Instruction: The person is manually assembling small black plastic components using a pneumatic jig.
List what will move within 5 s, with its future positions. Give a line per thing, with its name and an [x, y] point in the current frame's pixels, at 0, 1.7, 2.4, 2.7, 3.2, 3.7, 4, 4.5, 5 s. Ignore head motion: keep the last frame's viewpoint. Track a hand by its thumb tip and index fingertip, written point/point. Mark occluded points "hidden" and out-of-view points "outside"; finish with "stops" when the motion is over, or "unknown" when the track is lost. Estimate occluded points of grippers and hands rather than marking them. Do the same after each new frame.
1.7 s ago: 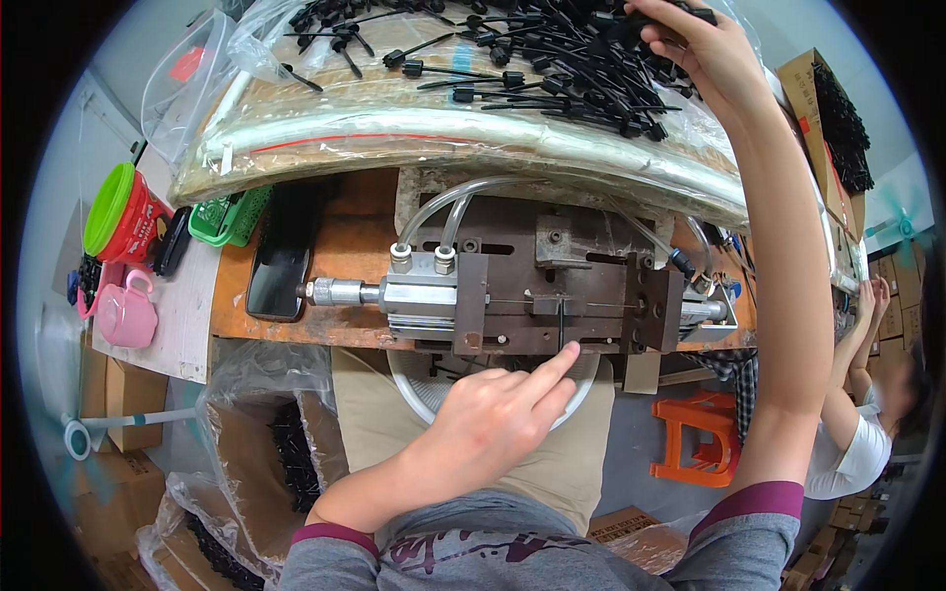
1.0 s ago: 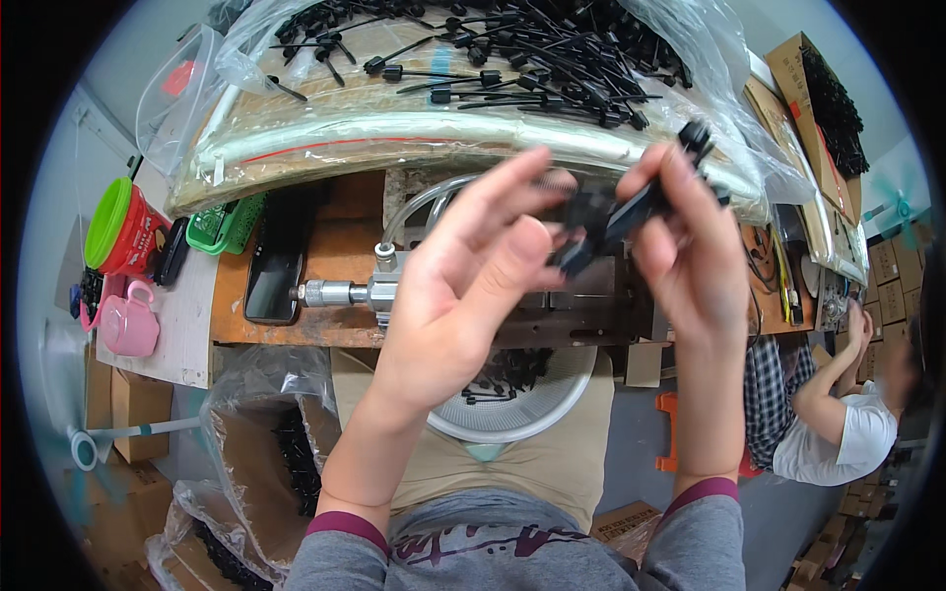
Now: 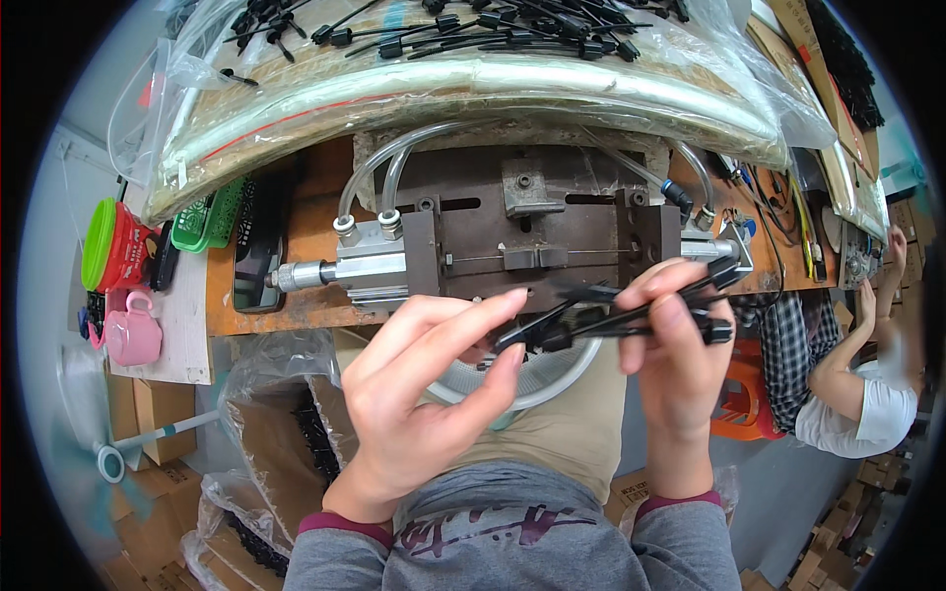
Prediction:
bunch of black plastic stems: [628, 316] [703, 322] [646, 331] [698, 303] [708, 355] [629, 365] [674, 357] [630, 373] [666, 346]
black plastic stem with cap: hidden hidden hidden [553, 341] [536, 245] [539, 278] hidden hidden hidden
black plastic stem with cap: hidden hidden hidden hidden hidden [583, 345] [536, 246] [537, 272] hidden
black plastic stem with cap: hidden hidden hidden hidden hidden hidden hidden [596, 356] [539, 250]
left hand: [504, 356]/[511, 311] [530, 344]/[536, 319] [576, 389]/[561, 312] [548, 419]/[545, 367] [540, 339]/[540, 313] [571, 415]/[581, 375] [538, 342]/[542, 315] [582, 394]/[588, 334] [522, 345]/[533, 322]
right hand: [659, 305]/[647, 287] [684, 313]/[685, 287] [664, 312]/[653, 317] [726, 298]/[709, 292] [653, 331]/[699, 318] [611, 342]/[619, 304] [640, 320]/[671, 307] [613, 339]/[626, 320] [643, 313]/[663, 293]

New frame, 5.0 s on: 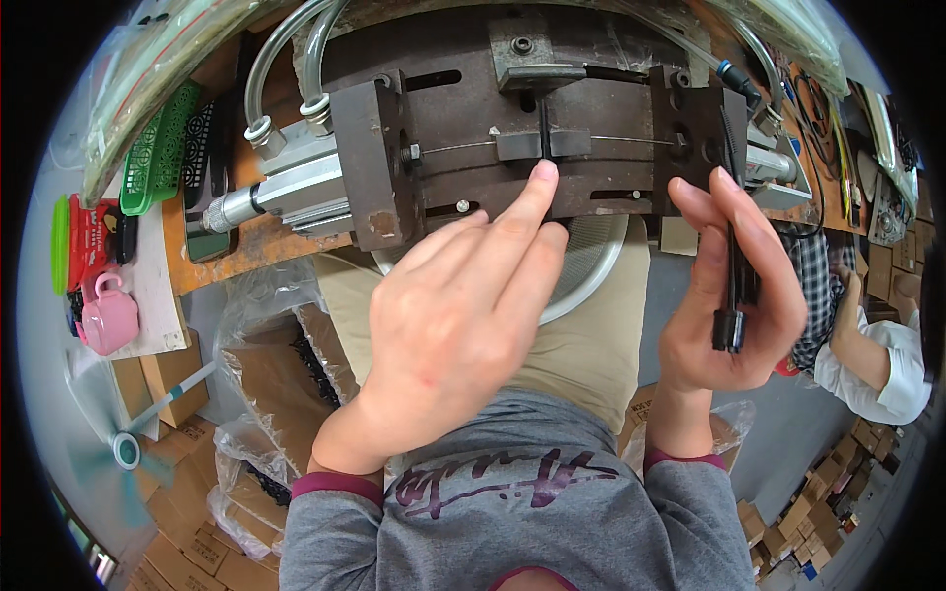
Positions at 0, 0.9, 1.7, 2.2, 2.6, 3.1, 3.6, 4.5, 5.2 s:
bunch of black plastic stems: [730, 288] [745, 278] [583, 208] [547, 123] [554, 199] hidden hidden hidden hidden
bunch of black plastic stems: hidden hidden hidden hidden hidden hidden outside hidden [761, 182]
black plastic stem with cap: hidden [539, 134] [541, 141] [439, 214] hidden hidden hidden hidden hidden
left hand: [526, 266]/[541, 236] [537, 274]/[550, 232] [536, 274]/[532, 240] [460, 334]/[426, 302] unknown
right hand: [697, 233]/[734, 210] [687, 273]/[746, 194] [587, 261]/[600, 229] [564, 252]/[562, 225] [551, 301]/[561, 283] [546, 214]/[564, 152] unknown

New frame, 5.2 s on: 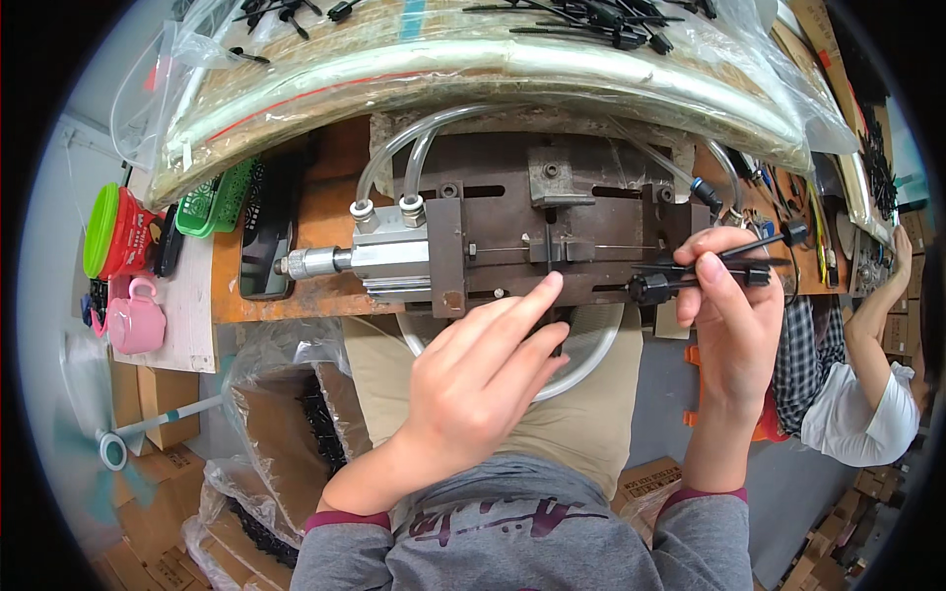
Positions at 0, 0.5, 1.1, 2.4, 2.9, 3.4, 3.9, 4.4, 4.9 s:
bunch of black plastic stems: [712, 272] [715, 306] [734, 300] [721, 315] [694, 345] [636, 361] [683, 341] [674, 292] [565, 235]
black plastic stem with cap: [550, 254] [561, 234] hidden hidden hidden hidden hidden hidden hidden
black plastic stem with cap: hidden hidden hidden [570, 275] [562, 237] [561, 269] hidden hidden hidden
left hand: [552, 363]/[551, 330] [552, 328]/[560, 305] [573, 422]/[577, 377] [541, 367]/[559, 336] [546, 337]/[559, 311] [609, 431]/[623, 374] [556, 338]/[563, 308] [593, 370]/[614, 331] [562, 347]/[562, 317]
right hand: [708, 261]/[699, 238] [701, 302]/[702, 284] [705, 294]/[697, 272] [716, 323]/[710, 294] [689, 349]/[675, 332] [624, 377]/[629, 327] [639, 343]/[672, 323] [641, 299]/[651, 305] [632, 19]/outside

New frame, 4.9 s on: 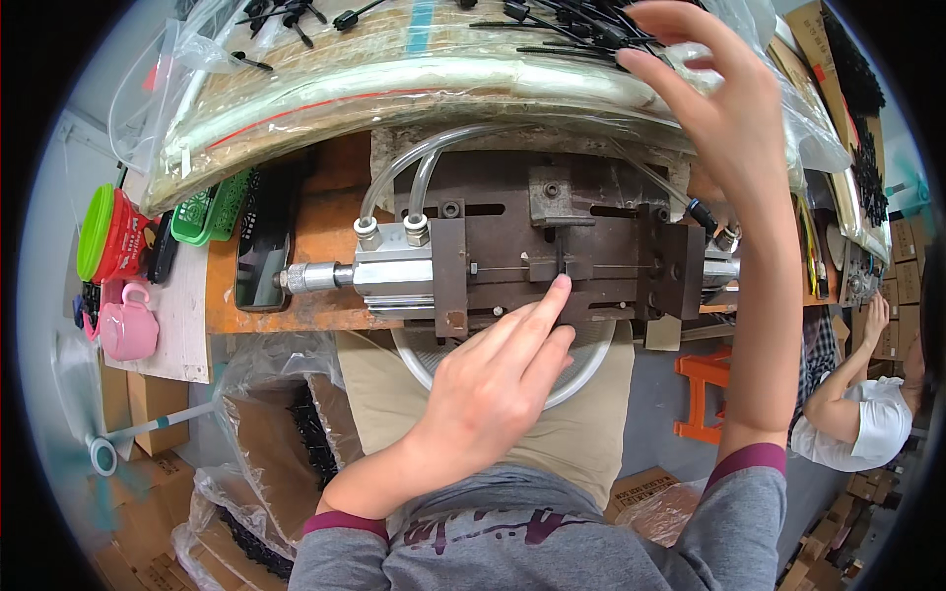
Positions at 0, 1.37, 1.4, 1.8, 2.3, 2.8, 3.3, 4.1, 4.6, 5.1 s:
bunch of black plastic stems: hidden hidden hidden hidden [546, 10] [574, 374] [571, 383] [427, 332] [496, 352] hidden
black plastic stem with cap: hidden hidden hidden hidden hidden hidden hidden [566, 281] [561, 250] hidden
left hand: [558, 363]/[559, 335] [580, 55]/[552, 25] [582, 60]/[555, 32] [552, 37]/[537, 31] [529, 36]/[530, 15] [510, 353]/[546, 330] [534, 392]/[537, 372] [501, 378]/[475, 266] [511, 424]/[495, 350] [549, 352]/[554, 329]
right hand: [635, 42]/[647, 15] [573, 353]/[568, 334] [576, 350]/[569, 333] [582, 354]/[571, 330] [571, 359]/[573, 326] [640, 458]/[640, 397] [597, 413]/[599, 362] [573, 359]/[577, 339] [569, 346]/[572, 328] [603, 417]/[623, 381]

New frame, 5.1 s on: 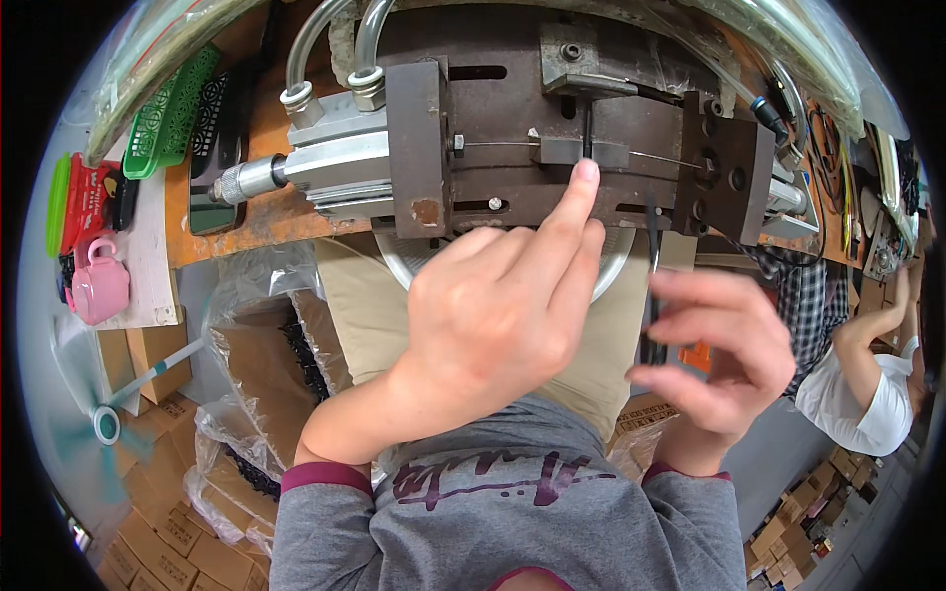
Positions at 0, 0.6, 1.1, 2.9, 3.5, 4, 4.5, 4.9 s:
bunch of black plastic stems: hidden hidden [472, 314] [460, 299] [528, 301] [532, 335] [476, 330] [426, 291]
left hand: [562, 265]/[571, 234] [568, 266]/[575, 232] [469, 346]/[472, 325] [494, 311]/[490, 300] [538, 304]/[535, 279] [542, 343]/[540, 330] [501, 311]/[501, 297] [443, 281]/[446, 276]
right hand: [630, 360]/[662, 316] [575, 247]/[578, 231] [563, 238]/[555, 232] [564, 210]/[564, 189] [578, 283]/[575, 271] [591, 291]/[577, 283] [592, 256]/[589, 253] [548, 257]/[551, 246]

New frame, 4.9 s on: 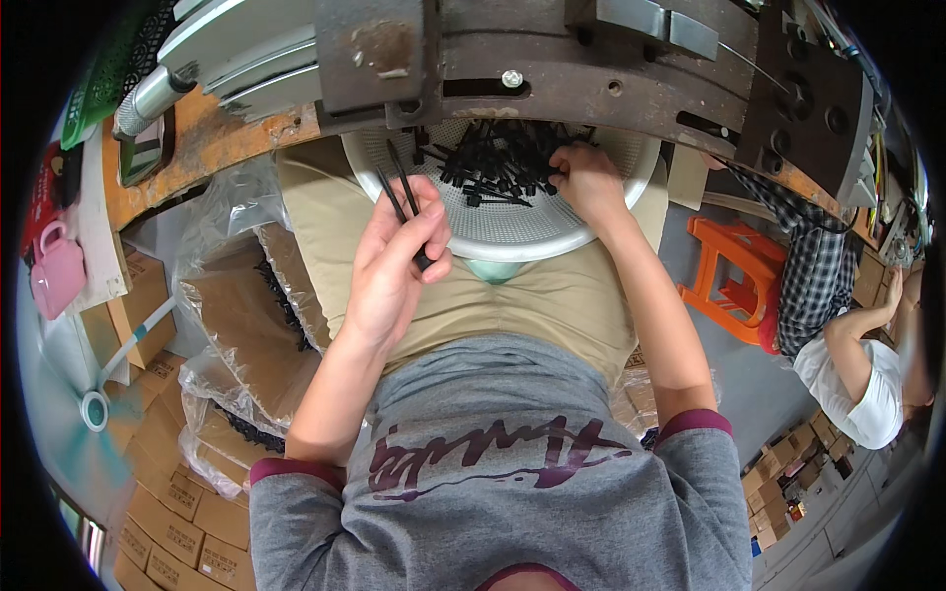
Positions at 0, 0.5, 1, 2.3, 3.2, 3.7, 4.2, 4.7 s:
bunch of black plastic stems: [406, 214] [425, 235] [488, 331] [408, 268] [514, 273] [513, 281] [519, 294] [438, 262]
left hand: [429, 201]/[433, 196] [477, 236]/[462, 241] [530, 313]/[552, 264] [419, 242]/[441, 240] [542, 291]/[537, 298] [532, 294]/[531, 285] [543, 304]/[551, 300] [454, 230]/[482, 229]
right hand: [552, 177]/[556, 165] [530, 179]/[532, 176] [593, 238]/[574, 235] [583, 144]/[579, 137] [575, 259]/[573, 224] [586, 224]/[556, 219] [585, 234]/[551, 237] [612, 156]/[605, 142]

